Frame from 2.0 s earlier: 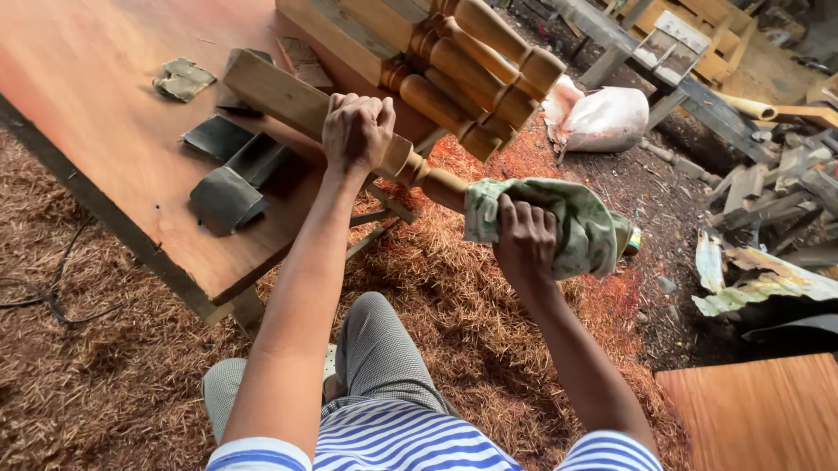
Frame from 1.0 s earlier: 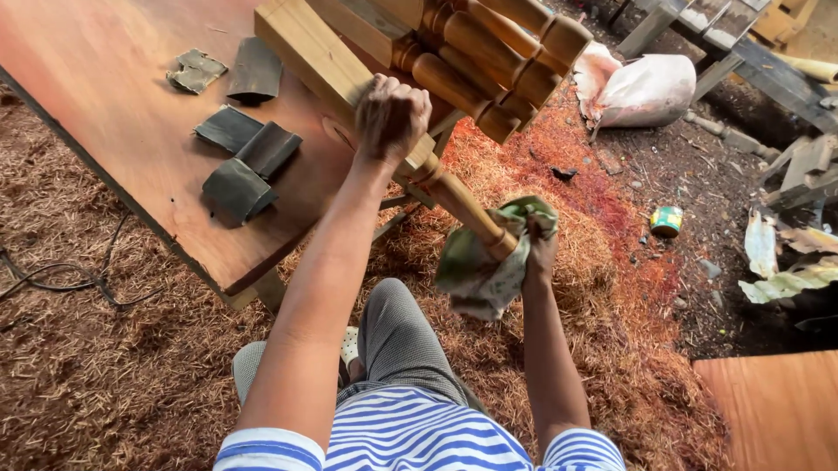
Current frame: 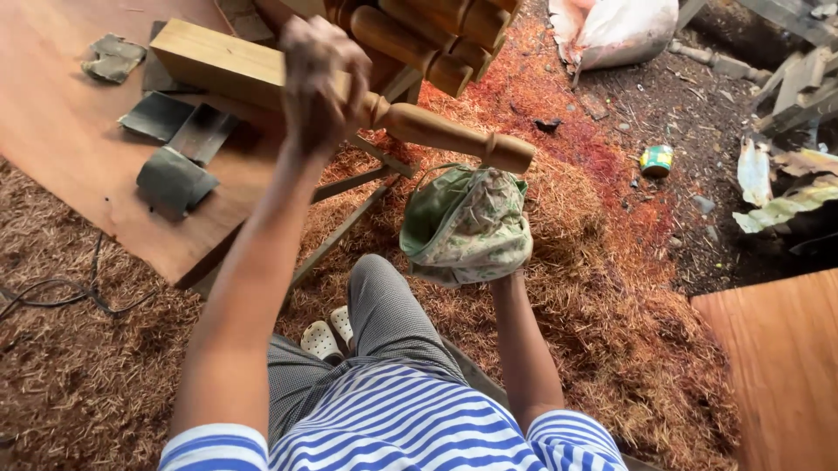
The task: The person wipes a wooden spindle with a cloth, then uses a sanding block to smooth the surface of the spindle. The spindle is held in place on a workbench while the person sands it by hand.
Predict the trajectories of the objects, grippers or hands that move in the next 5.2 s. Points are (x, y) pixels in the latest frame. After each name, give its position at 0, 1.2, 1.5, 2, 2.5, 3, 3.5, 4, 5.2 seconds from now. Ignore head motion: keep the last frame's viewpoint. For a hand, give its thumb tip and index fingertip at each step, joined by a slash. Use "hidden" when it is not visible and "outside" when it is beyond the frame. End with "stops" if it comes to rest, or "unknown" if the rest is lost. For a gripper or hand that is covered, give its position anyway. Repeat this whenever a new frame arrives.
green and white cloth: (466, 226) outside (134, 449) (252, 346) outside (218, 322) (212, 370) (331, 329) (366, 301)
left hand: (358, 59)/(351, 56) outside outside (215, 352)/(221, 351) outside (218, 335)/(213, 327) (211, 374)/(209, 365) (303, 366)/(321, 349) (357, 316)/(365, 295)
right hand: (524, 211)/(495, 198) (241, 317)/(238, 332) (259, 306)/(258, 320) (359, 276)/(346, 286) (412, 273)/(393, 276) (413, 285)/(395, 289) (283, 380)/(244, 349) (360, 301)/(334, 298) (459, 238)/(478, 208)

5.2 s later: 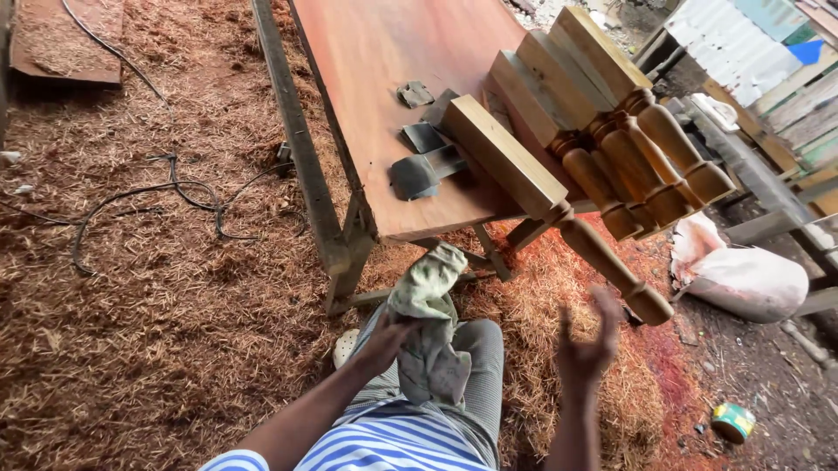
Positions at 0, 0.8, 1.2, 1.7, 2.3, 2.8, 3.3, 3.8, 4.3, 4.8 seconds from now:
turned wooden spindle: (547, 200) (521, 203) (530, 198) (532, 197) (532, 199) (531, 202) (530, 201) (534, 206) (527, 203) (520, 200)
green and white cloth: (429, 321) (425, 322) (459, 271) (457, 288) (567, 283) (565, 271) (550, 241) (556, 259) (560, 299) (535, 240)
left hand: (416, 327)/(432, 316) (411, 311)/(417, 309) (425, 304)/(434, 296) (441, 305)/(435, 283) (573, 302)/(582, 270) (579, 291)/(572, 270) (557, 246)/(550, 230) (558, 273)/(553, 257) (562, 320)/(562, 301) (538, 250)/(531, 233)
right hand: (560, 304)/(592, 289) (571, 302)/(589, 297) (570, 314)/(575, 304) (566, 311)/(592, 296) (547, 325)/(558, 302) (540, 330)/(553, 309) (540, 337)/(555, 315) (553, 325)/(567, 321) (545, 326)/(559, 324) (539, 336)/(555, 328)

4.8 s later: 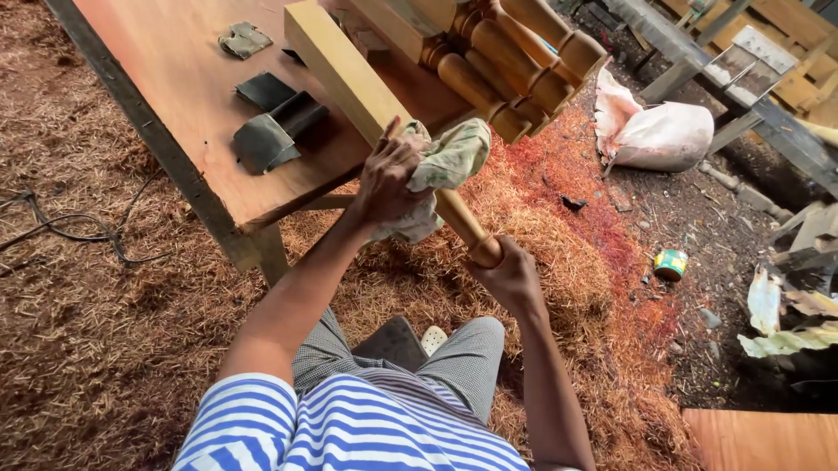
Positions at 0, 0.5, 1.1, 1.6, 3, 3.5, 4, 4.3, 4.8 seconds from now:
turned wooden spindle: (397, 135) (404, 148) (444, 135) (455, 143) (457, 140) (457, 151) (458, 146) (436, 135) (427, 119)
green and white cloth: (432, 173) (447, 198) (476, 207) (477, 194) (210, 64) (176, 42) (150, 25) stops
left hand: (438, 182)/(426, 166) (451, 210)/(446, 195) (475, 212)/(470, 191) (482, 208)/(480, 184) outside unknown
right hand: (468, 267)/(482, 253) (461, 275)/(476, 263) (489, 263)/(465, 271) (462, 275)/(467, 266) (476, 269)/(489, 254) (474, 278)/(492, 257) (463, 276)/(484, 258) (468, 266)/(486, 240) (472, 242)/(480, 223)

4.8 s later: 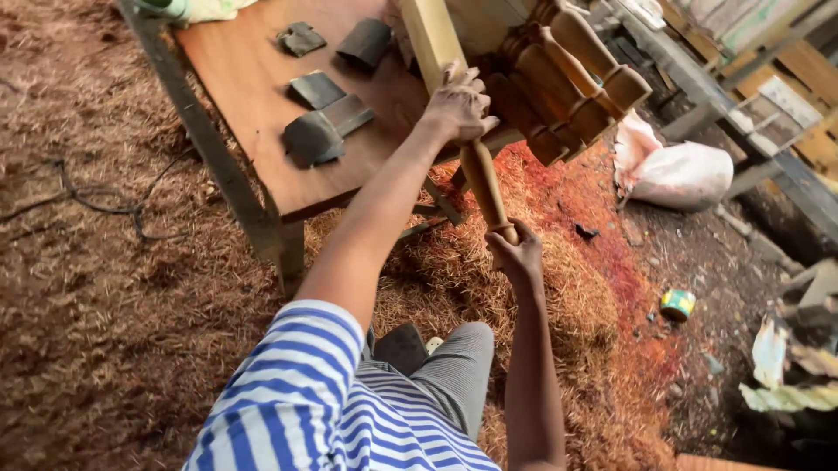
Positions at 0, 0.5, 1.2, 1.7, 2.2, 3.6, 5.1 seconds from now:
turned wooden spindle: (461, 111) (461, 111) (469, 109) (461, 108) (446, 100) (464, 124) (460, 121)
dark folded sandpaper pad: (316, 89) (316, 89) (316, 89) (323, 88) (377, 47) (526, 240) (514, 232)
left hand: (497, 119)/(480, 109) (492, 112)/(477, 106) (501, 129)/(487, 111) (503, 109)/(485, 111) (498, 115)/(488, 109) (493, 101)/(477, 109) (486, 100)/(472, 104)
right hand: (488, 237)/(497, 220) (505, 222)/(515, 210) (365, 89)/(357, 76) (325, 83)/(325, 57) (391, 36)/(388, 15) (503, 244)/(525, 227) (499, 238)/(505, 226)

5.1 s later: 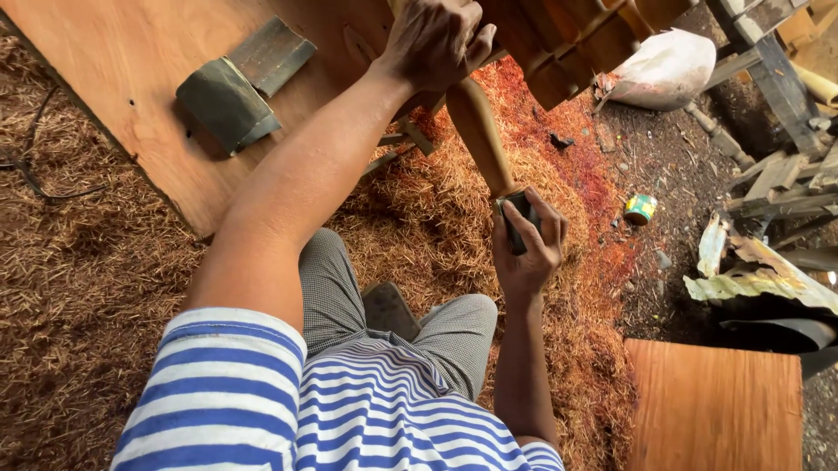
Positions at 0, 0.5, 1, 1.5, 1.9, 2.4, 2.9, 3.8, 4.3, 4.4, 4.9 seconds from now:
dark folded sandpaper pad: (520, 220) (520, 219) (518, 223) (523, 220) (526, 239) (531, 240) (521, 225) (517, 240) (505, 243) (501, 258) (505, 249)
right hand: (498, 221)/(508, 210) (502, 218)/(513, 208) (503, 221)/(511, 210) (508, 213)/(516, 202) (509, 227)/(516, 220) (518, 231)/(521, 223) (521, 233)/(520, 224) (516, 249)/(516, 240) (488, 237)/(499, 227) (483, 247)/(497, 238) (475, 243)/(491, 233)

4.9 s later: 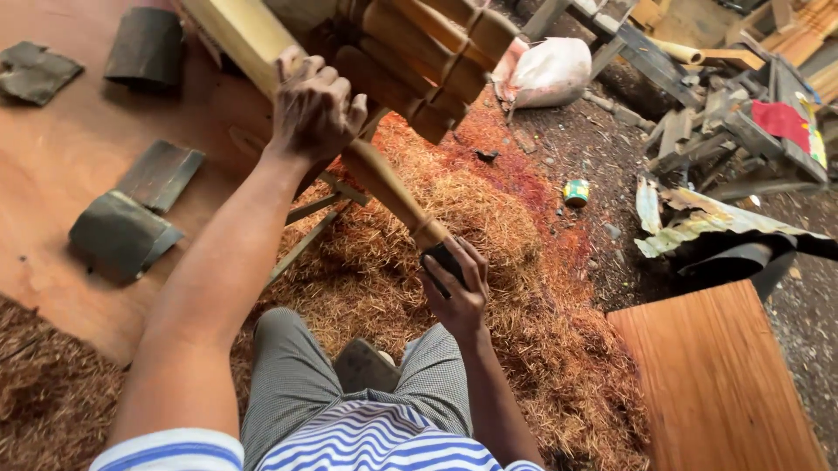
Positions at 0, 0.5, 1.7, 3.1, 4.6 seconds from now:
dark folded sandpaper pad: (443, 267) (439, 256) (451, 266) (448, 280) (461, 272)
left hand: (356, 94)/(338, 101) (355, 96)/(336, 102) (361, 105)/(345, 105) (363, 110)/(348, 116) (366, 113)/(347, 116)
right hand: (417, 269)/(425, 256) (409, 260)/(416, 246) (436, 267)/(436, 251) (434, 279)/(432, 267) (434, 277)/(441, 263)

